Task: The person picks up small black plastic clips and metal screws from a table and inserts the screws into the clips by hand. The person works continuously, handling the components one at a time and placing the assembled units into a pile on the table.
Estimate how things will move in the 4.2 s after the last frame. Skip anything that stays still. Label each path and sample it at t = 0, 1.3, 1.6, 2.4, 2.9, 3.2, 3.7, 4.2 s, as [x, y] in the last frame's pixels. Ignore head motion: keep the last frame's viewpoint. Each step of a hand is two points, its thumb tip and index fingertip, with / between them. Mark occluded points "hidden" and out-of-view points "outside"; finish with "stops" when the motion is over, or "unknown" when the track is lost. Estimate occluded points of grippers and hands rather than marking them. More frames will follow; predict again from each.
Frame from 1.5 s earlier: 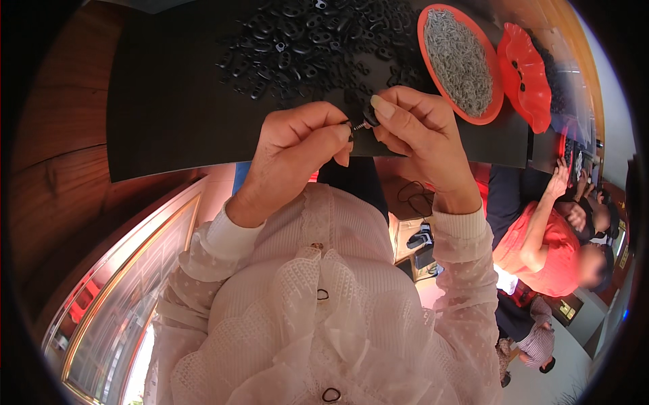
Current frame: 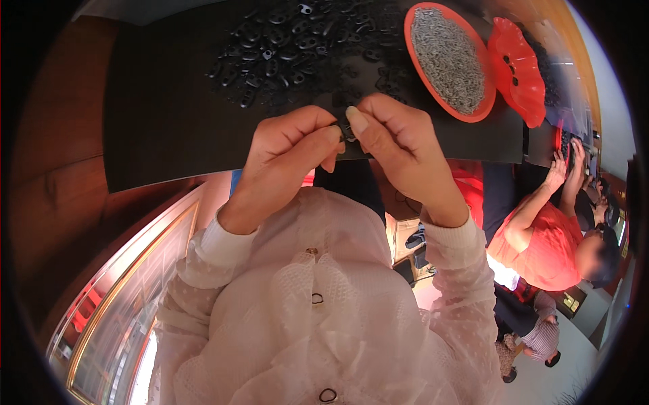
black oval plastic clip shell: [348, 129] hidden hidden [347, 140] [349, 144] [349, 147] hidden hidden
left hand: [336, 131]/[342, 143] [310, 109]/[317, 134] [305, 109]/[313, 128] [326, 127]/[336, 140] [334, 133]/[336, 151] [335, 138]/[328, 161] [325, 139]/[323, 162] [305, 126]/[314, 137]
right hand: [352, 119]/[365, 135] [324, 154]/[348, 132] [319, 154]/[348, 132] [336, 165]/[364, 131] [334, 166]/[358, 132] [331, 172]/[366, 146] [335, 167]/[349, 154] [325, 170]/[341, 151]

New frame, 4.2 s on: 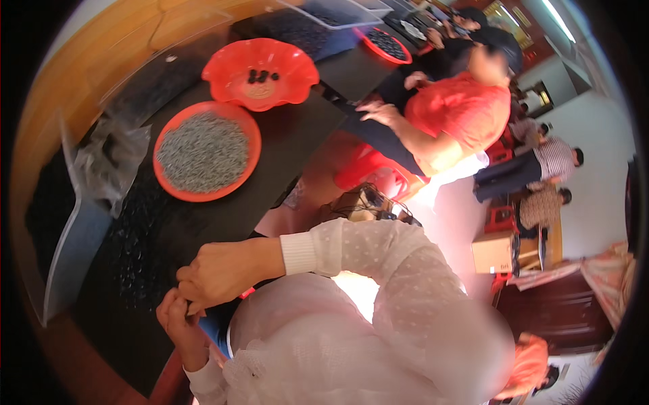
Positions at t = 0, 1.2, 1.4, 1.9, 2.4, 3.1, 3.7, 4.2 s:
left hand: [176, 297]/[189, 294] [172, 288]/[183, 293] [175, 289]/[184, 297] [188, 293]/[196, 301] [196, 291]/[201, 300] stops
right hand: [202, 312]/[200, 293] [179, 284]/[198, 285] [176, 282]/[194, 288] [184, 195]/[198, 193] [261, 67]/[267, 69] [172, 220]/[166, 217] [186, 218]/[180, 216] [189, 219]/[183, 218]

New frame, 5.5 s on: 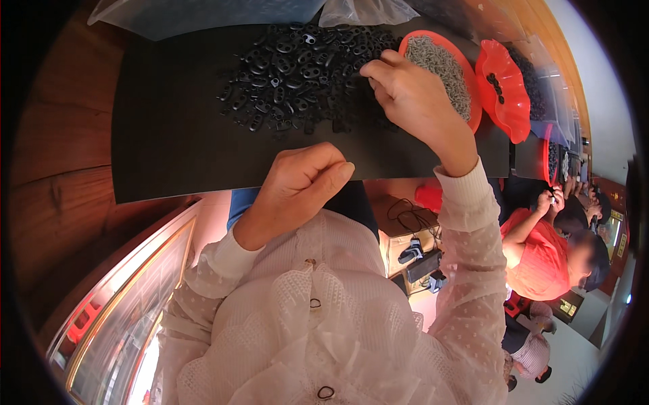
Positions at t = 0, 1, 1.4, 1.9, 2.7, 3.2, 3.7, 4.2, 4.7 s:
small black plastic clip insert: hidden hidden hidden hidden hidden hidden hidden [358, 76] [355, 116]
right hand: [380, 83]/[371, 72] [365, 93]/[354, 77] [374, 97]/[369, 86] [375, 97]/[370, 87] [379, 76]/[373, 63] [374, 85]/[367, 72] [366, 87]/[370, 81] [361, 85]/[365, 81] [355, 111]/[364, 117]

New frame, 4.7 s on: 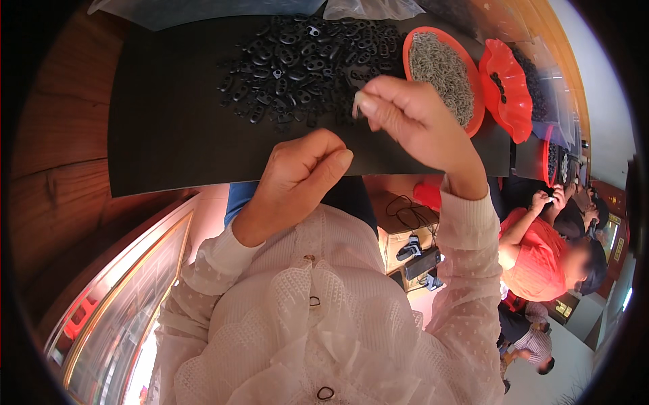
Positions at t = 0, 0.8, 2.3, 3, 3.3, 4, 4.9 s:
small black plastic clip insert: [359, 109] hidden [342, 158] [343, 156] [343, 155] [343, 145] [342, 144]
small silver screw: hidden hidden hidden hidden hidden [360, 131] [346, 138]
right hand: [360, 105]/[368, 111] [341, 147]/[364, 142] [442, 88]/[447, 82] [444, 79]/[444, 79] [445, 79]/[445, 81] [367, 127]/[371, 133] [349, 130]/[356, 139]

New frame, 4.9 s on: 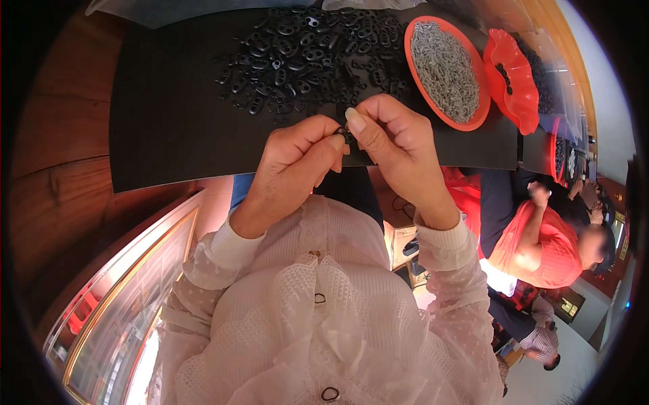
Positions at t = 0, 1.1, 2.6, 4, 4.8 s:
small black plastic clip insert: [343, 134] [341, 142] [328, 151] [340, 152] [343, 152]
small silver screw: [347, 127] hidden hidden hidden [353, 149]
left hand: [337, 141]/[344, 150] [336, 146]/[340, 158] [321, 155]/[324, 163] [333, 159]/[333, 167] [333, 156]/[334, 168]
right hand: [349, 119]/[357, 128] [350, 135]/[355, 135] [338, 148]/[349, 143] [350, 153]/[358, 145] [401, 84]/[403, 81]

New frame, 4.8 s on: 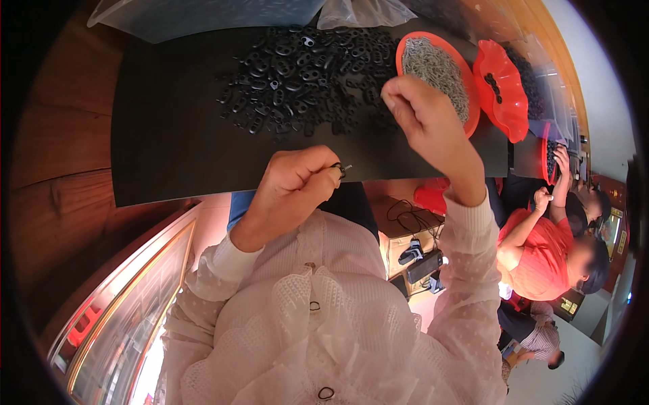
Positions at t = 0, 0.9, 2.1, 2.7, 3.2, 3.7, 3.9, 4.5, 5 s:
black oval plastic clip shell: hidden hidden [364, 136] [353, 154] [351, 157] [346, 157] [345, 158] [342, 153] [346, 161]
left hand: [329, 174]/[330, 186] [327, 172]/[329, 178] [321, 162]/[327, 173] [330, 162]/[335, 177] [333, 168]/[333, 181] [338, 164]/[338, 179] [337, 162]/[337, 179] [327, 152]/[339, 167] [334, 151]/[341, 171]
right hand: [394, 101]/[395, 99] [368, 97]/[375, 91] [367, 132]/[373, 141] [355, 145]/[363, 159] [350, 149]/[376, 159] [346, 150]/[366, 155] [345, 151]/[363, 155] [327, 176]/[348, 143] [326, 183]/[358, 154]

